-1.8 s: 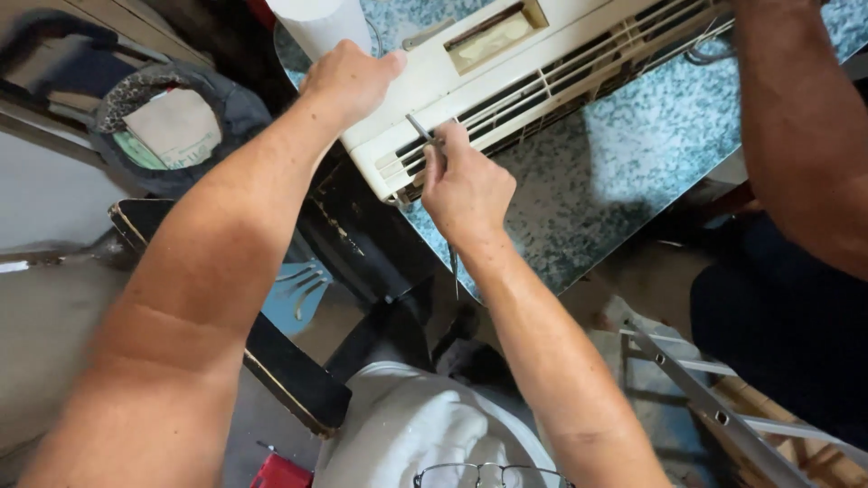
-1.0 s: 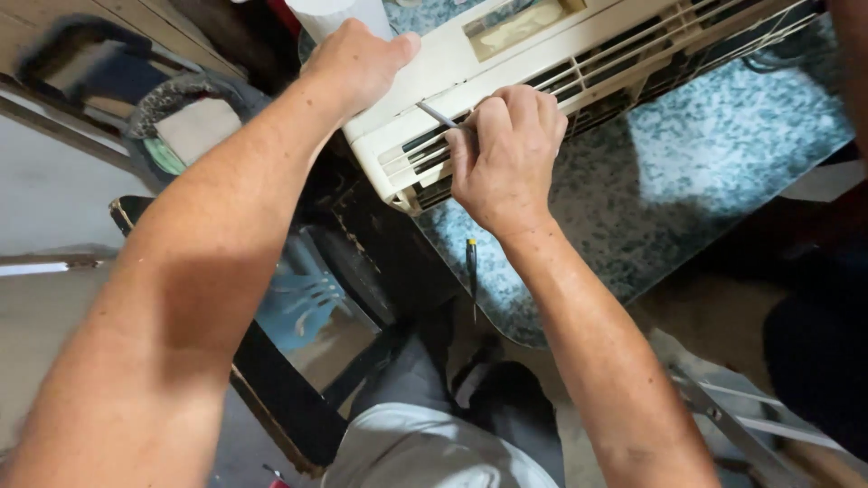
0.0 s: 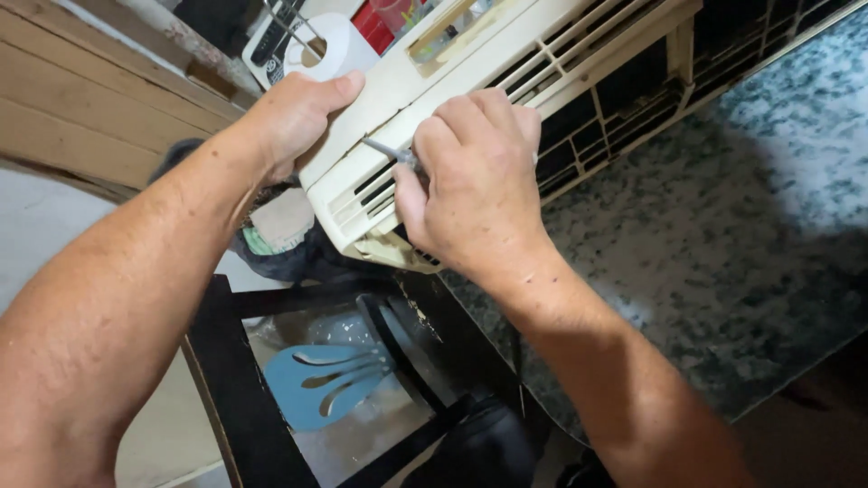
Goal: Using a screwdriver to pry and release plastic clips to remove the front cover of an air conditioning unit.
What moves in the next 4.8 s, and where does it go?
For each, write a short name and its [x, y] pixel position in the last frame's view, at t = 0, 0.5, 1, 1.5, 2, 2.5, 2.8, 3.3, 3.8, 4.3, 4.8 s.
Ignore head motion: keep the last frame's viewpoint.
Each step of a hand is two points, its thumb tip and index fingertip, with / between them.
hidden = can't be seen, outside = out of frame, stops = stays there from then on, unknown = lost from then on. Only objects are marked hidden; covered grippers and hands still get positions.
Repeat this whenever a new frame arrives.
cream air conditioner unit: [610, 34] outside outside outside outside outside outside outside outside stops
gray metal prying screwdriver: [395, 155] [389, 146] [419, 143] [389, 135] [390, 119] [419, 123] [417, 141] [358, 168] [370, 163] [360, 154] [345, 136]
left hand: [360, 82]/[370, 100] [365, 82]/[369, 117] [353, 146]/[307, 121] [361, 177]/[311, 164] [348, 176]/[327, 197] [310, 171]/[301, 188] [317, 170]/[307, 189] [306, 168]/[300, 183] [306, 160]/[307, 176] [309, 160]/[302, 173] [311, 162]/[307, 179]
right hand: [404, 167]/[443, 164] [402, 158]/[436, 162] [442, 153]/[447, 136] [407, 147]/[428, 142] [399, 116]/[426, 98] [426, 132]/[443, 123] [415, 173]/[459, 159] [367, 185]/[378, 178] [375, 180]/[391, 180] [364, 171]/[378, 162] [354, 137]/[360, 126]

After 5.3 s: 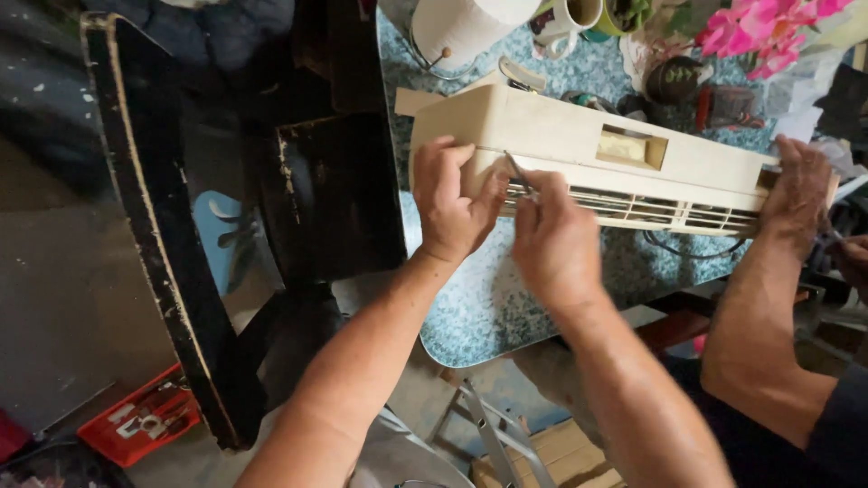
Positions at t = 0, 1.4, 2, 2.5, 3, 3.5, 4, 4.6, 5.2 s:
cream air conditioner unit: [651, 174] [657, 167] [661, 175] [593, 186] [555, 170] [552, 174] [598, 173] [675, 188] [694, 216]
gray metal prying screwdriver: [521, 178] [512, 155] [517, 155] [526, 203] [532, 191] [533, 198] [522, 206] stops
left hand: [501, 165]/[471, 154] [501, 158]/[472, 150] [492, 80]/[469, 100] [474, 133]/[451, 145] [461, 131]/[445, 138] [463, 132]/[444, 137] [477, 135]/[473, 133] [513, 136]/[492, 132] [504, 125]/[480, 116]
right hand: [525, 200]/[523, 180] [513, 174]/[513, 151] [520, 178]/[526, 152] [531, 221]/[534, 198] [540, 208]/[539, 189] [542, 213]/[538, 193] [533, 223]/[527, 202] [519, 211]/[528, 196] [523, 222]/[532, 224]

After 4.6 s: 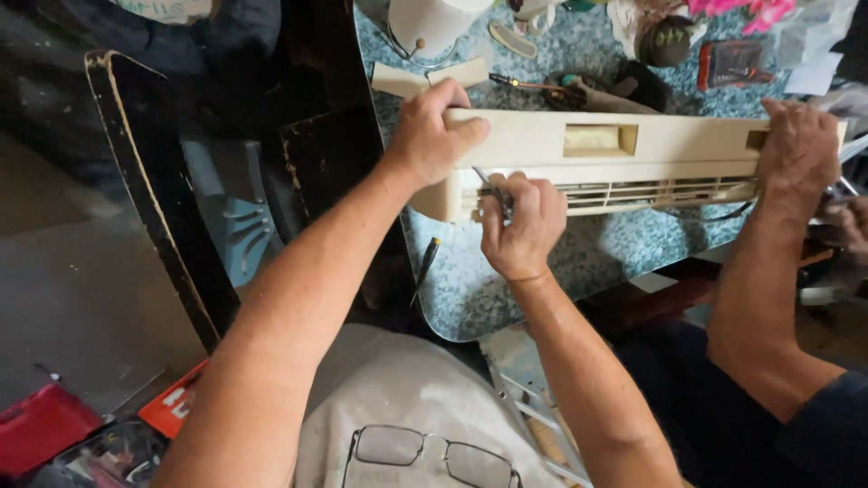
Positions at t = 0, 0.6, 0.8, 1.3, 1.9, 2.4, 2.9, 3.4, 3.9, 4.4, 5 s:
cream air conditioner unit: [637, 163] [645, 168] [651, 168] [661, 173] [657, 176] [637, 195] [650, 171] [652, 169] [654, 171] [661, 167] [655, 160]
gray metal prying screwdriver: [494, 191] [493, 196] [495, 198] [499, 197] [490, 191] [488, 186] [490, 187] [486, 183] [484, 184] [476, 181] [480, 194]
black screwdriver with yellow cap: [426, 266] [426, 266] [426, 266] [426, 266] [426, 266] [426, 251] [416, 254] [450, 213] [475, 200] [482, 187] [472, 181]
left hand: [482, 125]/[462, 123] [474, 115]/[451, 108] [475, 113]/[452, 107] [483, 158]/[471, 118] [507, 134]/[490, 141] [427, 270]/[424, 268] [410, 280]/[399, 276] [445, 239]/[439, 213] [470, 239]/[460, 209] [481, 215]/[471, 196] [468, 201]/[464, 187]
right hand: [491, 195]/[498, 181] [493, 206]/[503, 206] [495, 207]/[505, 207] [493, 207]/[504, 201] [495, 198]/[505, 205] [494, 201]/[503, 192] [505, 199]/[511, 202] [488, 199]/[508, 198] [491, 203]/[509, 203] [479, 198]/[496, 196] [485, 226]/[494, 219]

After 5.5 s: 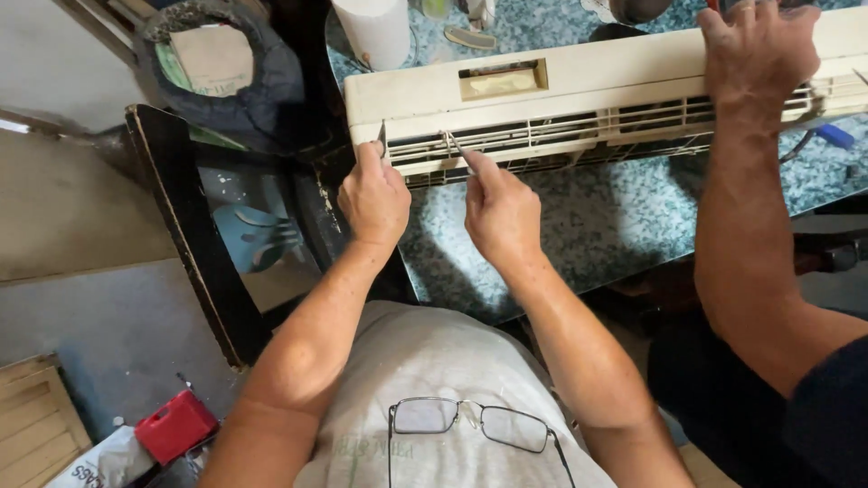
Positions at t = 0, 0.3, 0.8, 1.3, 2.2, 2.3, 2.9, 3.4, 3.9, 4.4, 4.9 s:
gray metal prying screwdriver: [461, 152] [455, 130] [443, 119] [441, 121] [444, 120] [441, 121] [442, 121] [437, 117] stops
black screwdriver with yellow cap: [381, 140] [384, 142] [385, 133] [381, 128] [370, 124] [366, 124] [376, 123] [367, 122] [358, 131] [360, 144] [396, 122]
left hand: [381, 163]/[380, 149] [387, 171]/[384, 156] [390, 168]/[381, 143] [385, 166]/[375, 141] [359, 151]/[356, 144] [351, 146]/[347, 140] [360, 149]/[358, 143] [355, 140]/[355, 131] [339, 151]/[343, 141] [334, 164]/[341, 156] [375, 144]/[375, 140]
right hand: [471, 183]/[463, 157] [470, 147]/[461, 138] [458, 144]/[452, 130] [449, 155]/[447, 126] [447, 152]/[451, 128] [446, 155]/[447, 129] [446, 153]/[448, 130] [440, 154]/[445, 129] stops

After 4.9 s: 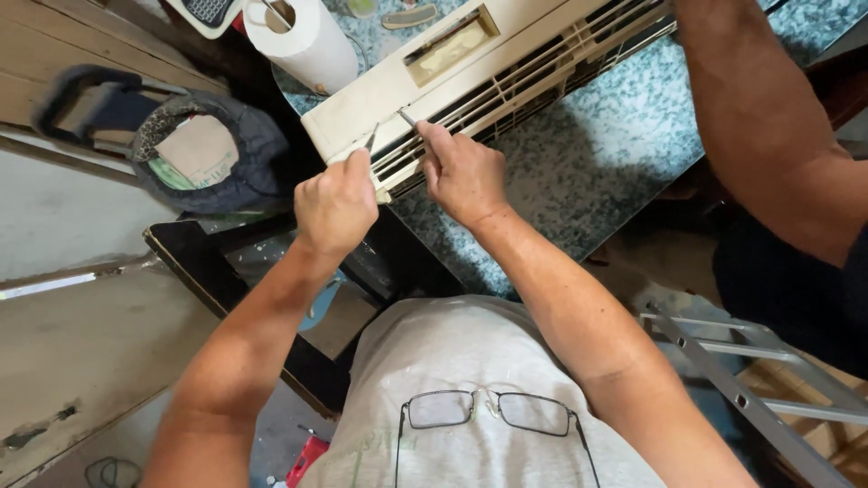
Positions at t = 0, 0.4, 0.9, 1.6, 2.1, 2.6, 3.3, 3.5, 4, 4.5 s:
gray metal prying screwdriver: [408, 121] [408, 120] [438, 109] [421, 90] [425, 102] stops
black screwdriver with yellow cap: [370, 142] [381, 130] [387, 126] [385, 125] [390, 121] [385, 123] [384, 120] [386, 119] [388, 114] [383, 111]
left hand: [361, 172]/[360, 167] [372, 157]/[373, 140] [384, 152]/[377, 155] [377, 150]/[377, 154] [389, 152]/[383, 151] [381, 154]/[377, 154] [387, 144]/[379, 147] [381, 150]/[374, 152] [381, 135]/[372, 139] [372, 136]/[366, 121]
right hand: [427, 154]/[422, 129] [429, 153]/[422, 135] [456, 130]/[450, 118] [447, 78]/[443, 94] [446, 127]/[436, 110] [446, 127]/[438, 109] [444, 132]/[434, 106] [449, 130]/[438, 106] [442, 134]/[437, 112] [440, 131]/[435, 108]

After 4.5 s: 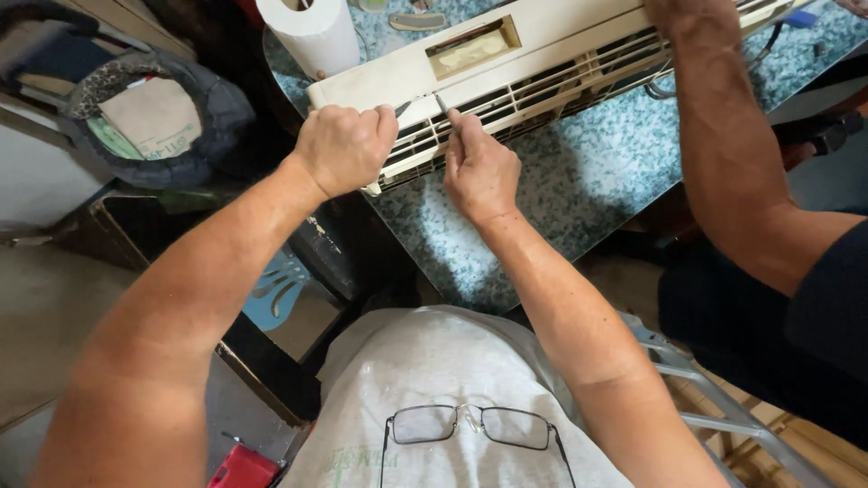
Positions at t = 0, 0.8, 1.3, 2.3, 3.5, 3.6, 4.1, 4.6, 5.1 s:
cream air conditioner unit: [570, 54] [569, 50] [568, 44] stops
gray metal prying screwdriver: [442, 106] [444, 109] [443, 105] [452, 78] [455, 95] [455, 97] [465, 95] [473, 76] [504, 96]
black screwdriver with yellow cap: [400, 110] [399, 114] [406, 113] [416, 121] [404, 107] stops
left hand: [385, 133]/[380, 117] [409, 130]/[386, 106] [410, 131]/[386, 105] [399, 124]/[389, 110] [408, 132]/[383, 103] [409, 133]/[384, 107] [406, 124]/[384, 102] [408, 125]/[384, 104] [403, 132]/[393, 109]
right hand: [451, 139]/[449, 116] [449, 136]/[455, 123] [452, 127]/[450, 114] [465, 78]/[464, 86] [460, 121]/[456, 101] [459, 121]/[457, 100] [464, 107]/[463, 105] [483, 76]/[480, 82] outside

